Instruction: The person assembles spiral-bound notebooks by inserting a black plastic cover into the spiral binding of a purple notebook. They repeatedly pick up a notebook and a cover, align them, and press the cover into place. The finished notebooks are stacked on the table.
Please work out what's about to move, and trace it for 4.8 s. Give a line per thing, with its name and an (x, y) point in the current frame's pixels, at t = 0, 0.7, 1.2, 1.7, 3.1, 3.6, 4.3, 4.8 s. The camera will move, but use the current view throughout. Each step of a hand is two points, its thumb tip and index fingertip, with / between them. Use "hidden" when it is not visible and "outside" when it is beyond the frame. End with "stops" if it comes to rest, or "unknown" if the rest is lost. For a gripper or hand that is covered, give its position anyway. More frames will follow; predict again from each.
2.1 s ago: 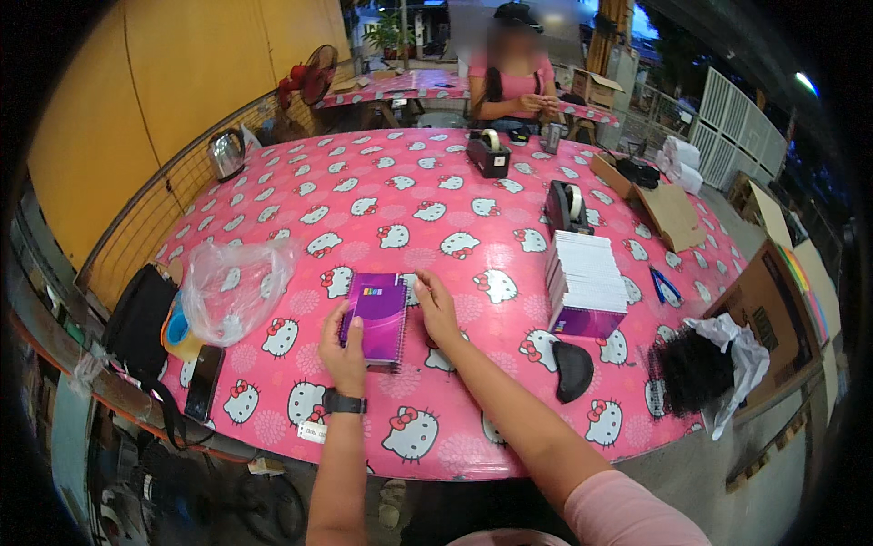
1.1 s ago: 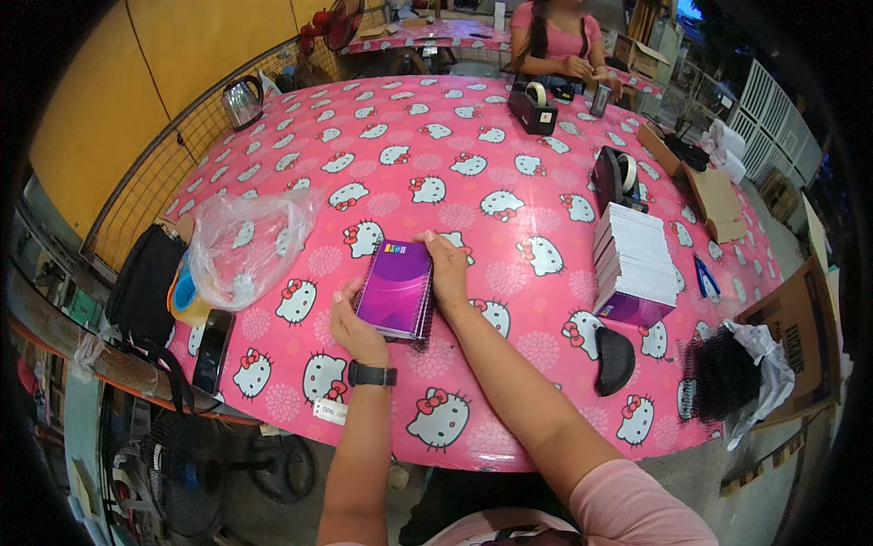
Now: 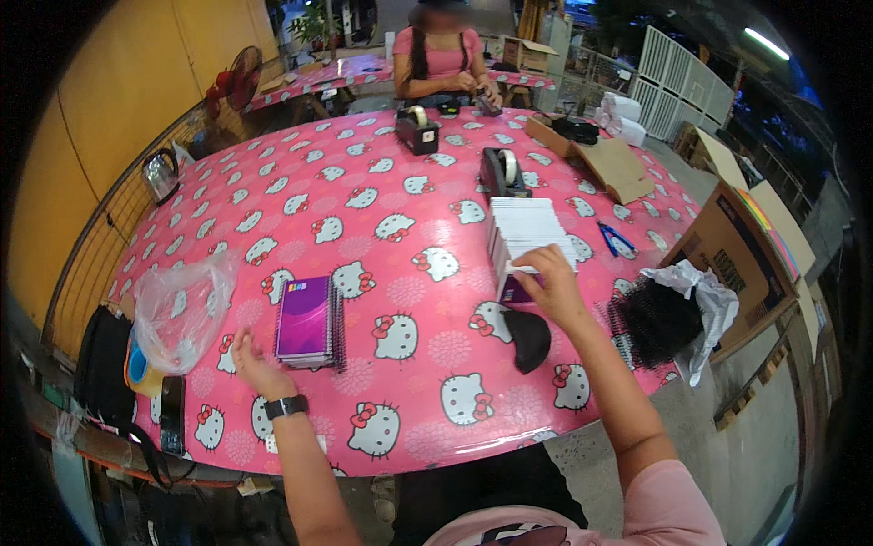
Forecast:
purple notebook: (527, 284) (470, 354) (471, 363) (482, 360) (469, 355) (471, 356) (469, 360) (466, 363)
black spiral coil: hidden hidden hidden hidden (541, 349) (541, 361) (537, 377) (531, 386)
left hand: (244, 339)/(242, 329) (446, 360)/(441, 341) (446, 371)/(449, 359) (485, 365)/(491, 336) (497, 359)/(497, 350) (500, 364)/(499, 353) (511, 377)/(508, 367) (512, 382)/(508, 370)
right hand: (511, 279)/(511, 266) (500, 354)/(506, 329) (537, 356)/(543, 330) (507, 341)/(506, 331) (536, 359)/(535, 345) (532, 363)/(526, 348) (531, 365)/(526, 337) (508, 370)/(514, 334)

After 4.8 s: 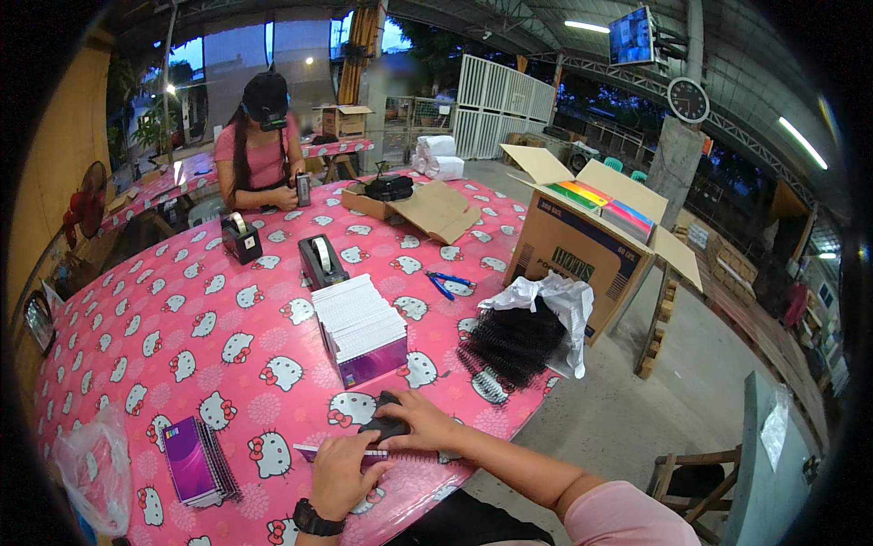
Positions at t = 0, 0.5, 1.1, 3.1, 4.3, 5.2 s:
purple notebook: (344, 456) (352, 463) (353, 457) (382, 461) (187, 459) (188, 460)
black rubber pad: (386, 420) (394, 446) (389, 432) (380, 404) (386, 414) (310, 418)
black spiral coil: (406, 457) (404, 466) (395, 458) (360, 431) (164, 466) (167, 467)
left hand: (387, 461)/(378, 452) (369, 463)/(355, 457) (363, 464)/(342, 421) (356, 435)/(353, 431) (180, 486)/(166, 483) (309, 423)/(301, 402)
right hand: (386, 446)/(378, 412) (403, 447)/(385, 444) (391, 446)/(379, 433) (355, 435)/(356, 422) (386, 440)/(377, 407) (384, 345)/(384, 335)

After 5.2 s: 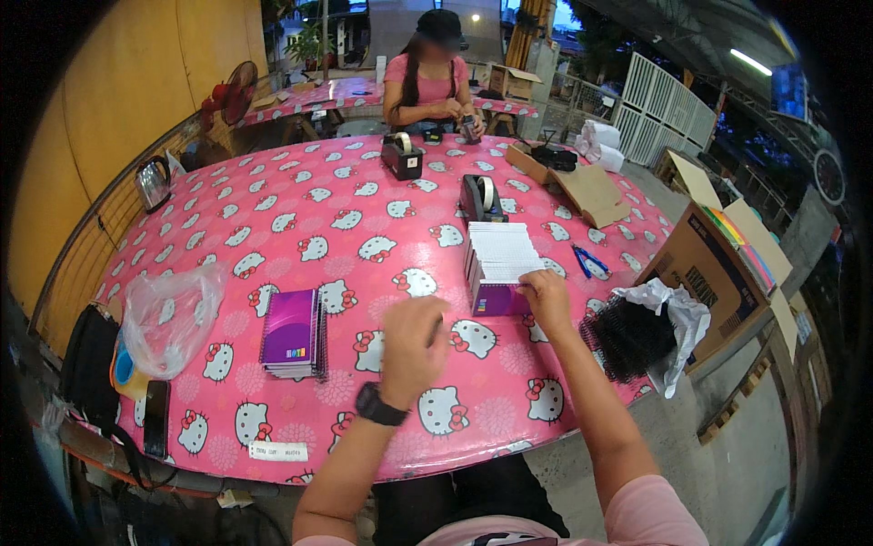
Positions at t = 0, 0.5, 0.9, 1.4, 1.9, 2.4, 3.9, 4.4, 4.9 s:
purple notebook: (507, 299) (479, 360) (468, 358) (471, 366) (460, 368) (461, 366) (462, 375) (468, 378) (482, 381)
black rubber pad: (432, 330) (419, 326) (419, 326) (419, 326) (419, 326) (419, 326) (523, 359) (523, 376) (522, 357)
black spiral coil: hidden hidden (575, 341) (521, 343) (528, 374) (521, 373) (508, 394) (511, 398) (509, 382)
left hand: (439, 330)/(442, 308) (473, 375)/(487, 351) (458, 363)/(471, 348) (485, 374)/(489, 362) (482, 376)/(486, 365) (493, 381)/(494, 365) (496, 401)/(487, 385) (483, 395)/(472, 381) (480, 393)/(470, 380)
right hand: (520, 292)/(524, 282) (518, 356)/(520, 349) (573, 342)/(581, 339) (522, 347)/(523, 328) (519, 375)/(512, 366) (511, 369)/(501, 348) (513, 384)/(526, 353) (532, 385)/(514, 377) (529, 365)/(515, 362)

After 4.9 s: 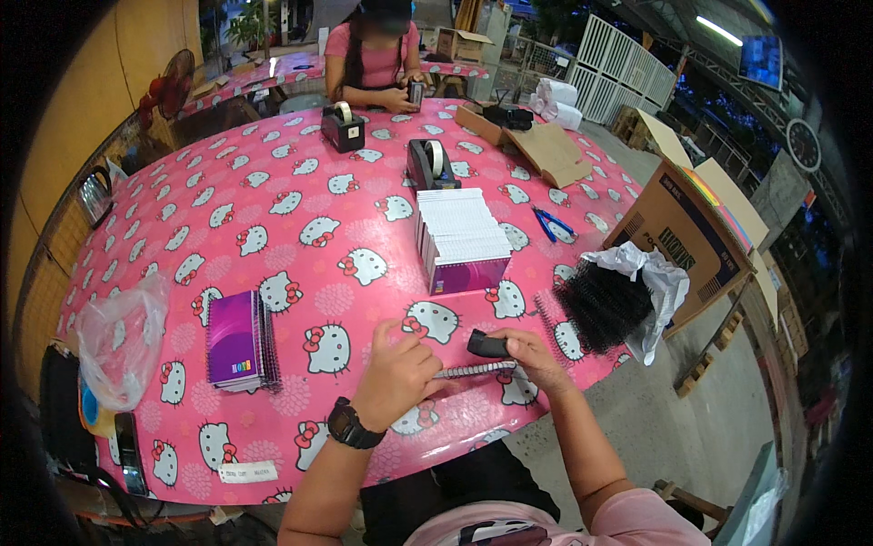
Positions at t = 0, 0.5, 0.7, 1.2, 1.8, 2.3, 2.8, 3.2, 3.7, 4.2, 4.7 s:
purple notebook: (447, 375) (441, 371) (444, 373) (444, 362) (449, 364) (464, 380) (457, 391) (459, 392) (457, 392) (453, 396) (459, 403)
black rubber pad: (490, 345) (495, 368) (498, 355) (484, 347) (456, 340) (462, 327) stops
black spiral coil: (477, 369) (468, 381) (464, 376) (449, 359) (451, 360) (450, 357) (449, 351) (451, 353) stops
left hand: (447, 384)/(434, 371) (442, 379)/(438, 364) (445, 381)/(435, 367) (444, 363)/(418, 304) (444, 367)/(424, 342) (454, 375)/(438, 350) (449, 357)/(443, 349) (450, 357)/(442, 354) (449, 357)/(442, 353) (449, 359)/(437, 351) (455, 363)/(445, 354)
right hand: (498, 348)/(482, 343) (516, 359)/(487, 359) (509, 358)/(487, 356) (500, 342)/(474, 344) (473, 345)/(459, 341) (457, 358)/(463, 324) (450, 354)/(451, 340) (446, 357)/(460, 345) (441, 359)/(454, 346) (451, 354)/(450, 346) (454, 360)/(455, 349)

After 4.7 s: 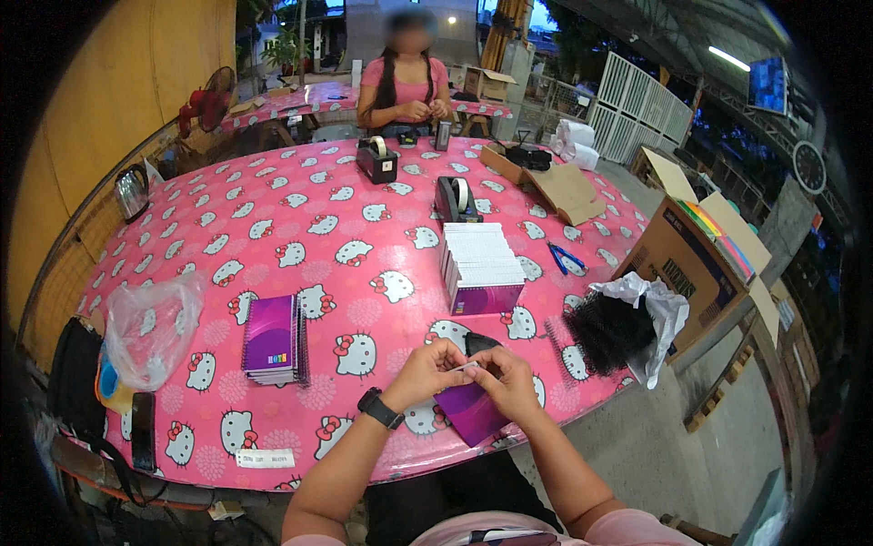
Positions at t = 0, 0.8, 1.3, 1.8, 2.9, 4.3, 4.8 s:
purple notebook: (472, 408) (306, 305) (276, 323) (280, 327) (270, 333) stops
purple notebook: (487, 299) (487, 299) (487, 299) (487, 299) (407, 338) (431, 356) (425, 356)
black spiral coil: (471, 369) (332, 291) (294, 325) hidden hidden hidden hidden
left hand: (470, 374)/(462, 366) (292, 257)/(289, 255) (302, 329)/(266, 290) (302, 330)/(264, 292) (396, 333)/(387, 323) (432, 354)/(453, 342) (433, 355)/(452, 345)
right hand: (469, 371)/(472, 361) (509, 362)/(506, 358) (504, 374)/(500, 372) (502, 327)/(502, 316) (422, 320)/(422, 317) (557, 334)/(564, 329) (564, 324)/(566, 317)

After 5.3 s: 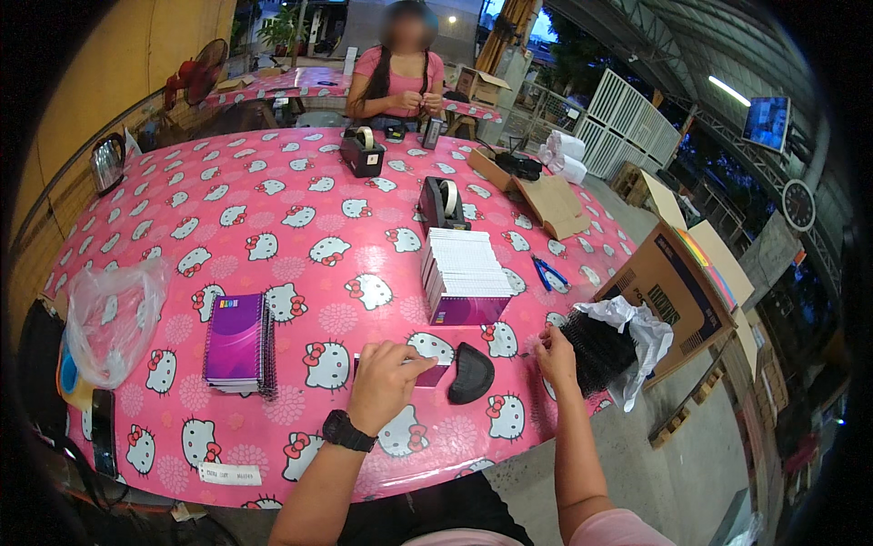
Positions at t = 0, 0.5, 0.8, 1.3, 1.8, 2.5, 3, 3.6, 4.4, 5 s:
purple notebook: (401, 370) (405, 371) (398, 370) (403, 372) (403, 376) (401, 382) (399, 385) (400, 390) (428, 402) (425, 399)
black rubber pad: (471, 374) (471, 374) (471, 374) (471, 374) (471, 374) (471, 374) (484, 353) (478, 360) (492, 393) (470, 399)
black spiral coil: (542, 347) (550, 344) (456, 417) (473, 373) (472, 377) (467, 392) (466, 399) (466, 416) (483, 420) (468, 419)
left hand: (414, 370)/(433, 362) (414, 372)/(434, 363) (406, 369)/(424, 360) (422, 374)/(428, 363) (427, 379)/(429, 369) (445, 395)/(449, 380) (445, 401)/(438, 391) (426, 401)/(415, 382) (441, 412)/(425, 396) (440, 412)/(425, 394)
right hand: (538, 344)/(544, 336) (545, 332)/(553, 330) (459, 411)/(455, 405) (483, 376)/(475, 348) (458, 382)/(459, 369) (456, 390)/(448, 366) (480, 392)/(484, 349) (473, 395)/(481, 353) (502, 404)/(477, 391) (478, 417)/(465, 396)

